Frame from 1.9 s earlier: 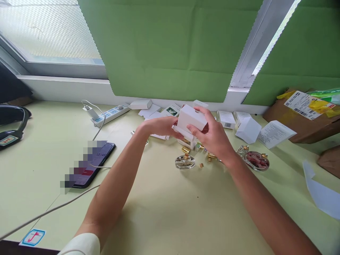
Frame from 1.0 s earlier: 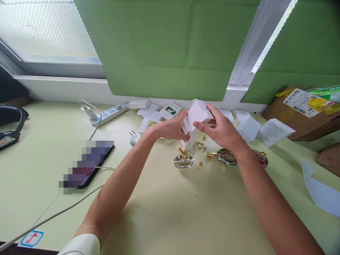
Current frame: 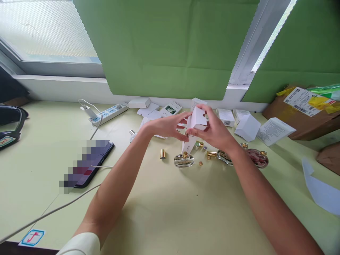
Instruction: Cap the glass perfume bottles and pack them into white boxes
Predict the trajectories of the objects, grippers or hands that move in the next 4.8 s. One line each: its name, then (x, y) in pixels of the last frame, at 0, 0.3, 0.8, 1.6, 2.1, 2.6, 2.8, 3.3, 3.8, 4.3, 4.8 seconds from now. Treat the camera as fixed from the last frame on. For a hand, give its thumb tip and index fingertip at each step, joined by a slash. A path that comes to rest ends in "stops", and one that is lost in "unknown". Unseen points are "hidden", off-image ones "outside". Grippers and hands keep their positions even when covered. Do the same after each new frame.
white printed perfume box: (189, 141) (188, 141) (186, 139) (183, 139) (185, 138) (186, 136) (185, 136) (185, 137) (184, 135) (181, 135) (182, 133)
white cardboard box insert: (198, 119) (193, 124) hidden hidden hidden hidden hidden hidden hidden hidden hidden
left hand: (190, 140)/(201, 114) (185, 140)/(194, 114) (187, 137)/(193, 117) (190, 136)/(192, 121) (189, 126)/(188, 129) (181, 121)/(188, 124) (184, 130)/(186, 134) (183, 131)/(187, 134) (184, 121)/(190, 121) (184, 119)/(183, 121) (184, 121)/(183, 121)
right hand: (188, 132)/(196, 107) (186, 135)/(189, 114) (190, 133)/(188, 118) (189, 130)/(190, 123) (192, 127)/(190, 123) (194, 127)/(192, 125) (192, 129)/(191, 126) (190, 130)/(190, 129) (189, 135)/(188, 127) (186, 141)/(184, 130) (187, 140)/(186, 129)

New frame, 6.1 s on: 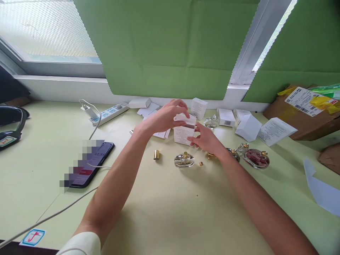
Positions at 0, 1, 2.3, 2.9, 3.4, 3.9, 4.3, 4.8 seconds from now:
white printed perfume box: (184, 132) (185, 125) (177, 135) (177, 137) (177, 136) (181, 134) (182, 135) (183, 138)
left hand: (186, 122)/(189, 120) (181, 110)/(182, 112) (178, 127)/(180, 132) (180, 127)/(179, 132) (182, 127)/(182, 131) (177, 118)/(182, 121) (179, 118)/(184, 120) (178, 116)/(185, 118)
right hand: (188, 138)/(188, 127) (193, 123)/(191, 119) (190, 131)/(190, 124) (185, 131)/(185, 128) (185, 129)/(186, 128) (190, 130)/(190, 120) (190, 126)/(190, 126) (190, 130)/(187, 126)

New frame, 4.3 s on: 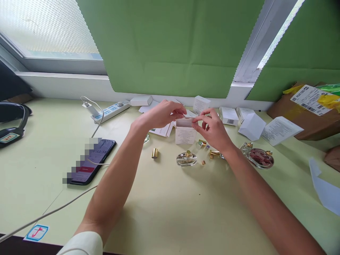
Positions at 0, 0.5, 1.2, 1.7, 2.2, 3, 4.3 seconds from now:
white printed perfume box: (185, 133) (186, 136) (195, 134) (192, 137) (191, 139) (192, 140) (194, 139)
white cardboard box insert: hidden hidden (197, 118) (204, 115) (210, 107) (205, 111) (202, 119)
left hand: (182, 116)/(187, 118) (182, 114)/(188, 116) (189, 132)/(195, 111) (188, 133)/(194, 117) (190, 133)/(195, 116) (187, 133)/(198, 119) (188, 134)/(194, 126)
right hand: (193, 124)/(193, 125) (194, 128)/(190, 125) (204, 117)/(199, 117) (219, 106)/(217, 104) (231, 99)/(229, 97) (225, 102)/(223, 102) (211, 111)/(207, 112)

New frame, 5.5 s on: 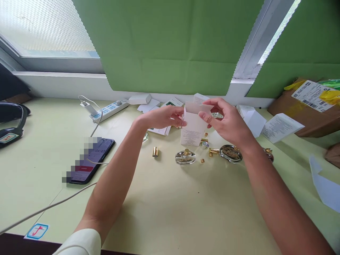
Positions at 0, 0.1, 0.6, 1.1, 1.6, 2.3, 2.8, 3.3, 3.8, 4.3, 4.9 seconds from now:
white printed perfume box: (192, 133) (193, 130) (194, 130) (188, 132) (187, 135) (186, 138) (186, 139) (187, 135) (183, 133) stops
white cardboard box insert: (197, 111) (196, 111) (197, 111) (191, 115) (188, 122) hidden hidden hidden hidden hidden hidden
left hand: (186, 125)/(193, 120) (184, 125)/(193, 119) (185, 118)/(192, 119) (181, 118)/(190, 120) (180, 119)/(186, 121) (186, 117)/(188, 121) (187, 119)/(189, 123) (187, 121)/(189, 122) (178, 119)/(181, 121) (177, 118)/(185, 122) (178, 120)/(186, 119)
right hand: (201, 114)/(202, 106) (200, 118)/(199, 110) (201, 117)/(200, 109) (195, 122)/(193, 115) (192, 129)/(188, 121) (191, 126)/(190, 130) (190, 134)/(193, 131) (193, 124)/(199, 124) (194, 134)/(198, 133) (185, 158)/(184, 156) (188, 152)/(188, 156)

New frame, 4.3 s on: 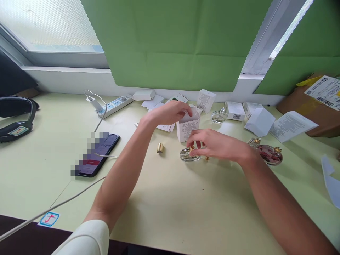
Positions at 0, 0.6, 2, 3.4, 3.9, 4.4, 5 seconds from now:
gold bottle cap: (160, 147) (160, 147) (156, 147) hidden hidden hidden (193, 148)
left hand: (183, 114)/(191, 118) (184, 115)/(192, 115) (187, 115)/(196, 109) (188, 114)/(195, 109) (188, 114)/(196, 109) (189, 115)/(196, 110) (187, 113)/(194, 98)
right hand: (191, 154)/(189, 152) (194, 148)/(194, 152) (164, 159)/(155, 156) (174, 146)/(185, 154) (178, 147)/(182, 152) (178, 150)/(181, 154) (188, 128)/(194, 115)

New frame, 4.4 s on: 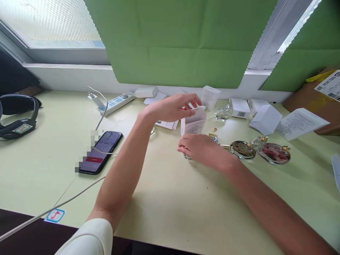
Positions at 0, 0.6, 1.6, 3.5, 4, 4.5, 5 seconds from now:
white printed perfume box: (193, 124) (193, 126) (192, 122) (198, 134) (197, 133) (196, 136) (196, 136)
gold bottle cap: hidden (198, 147) (198, 147) (232, 105) (236, 100) (224, 112) (222, 114)
clear oval glass perfume bottle: (188, 156) (188, 156) (188, 156) (211, 109) (211, 103) (205, 116) (204, 119)
left hand: (195, 112)/(201, 107) (192, 110)/(199, 94) (190, 111)/(188, 111) (195, 125)/(203, 123) (194, 128)/(198, 121) (195, 128)/(201, 116) (195, 130)/(206, 116)
right hand: (182, 149)/(185, 153) (193, 126)/(198, 112) (205, 128)/(204, 123) (215, 111)/(220, 90) (217, 109)/(224, 84) (211, 121)/(211, 100) (210, 122)/(214, 113)

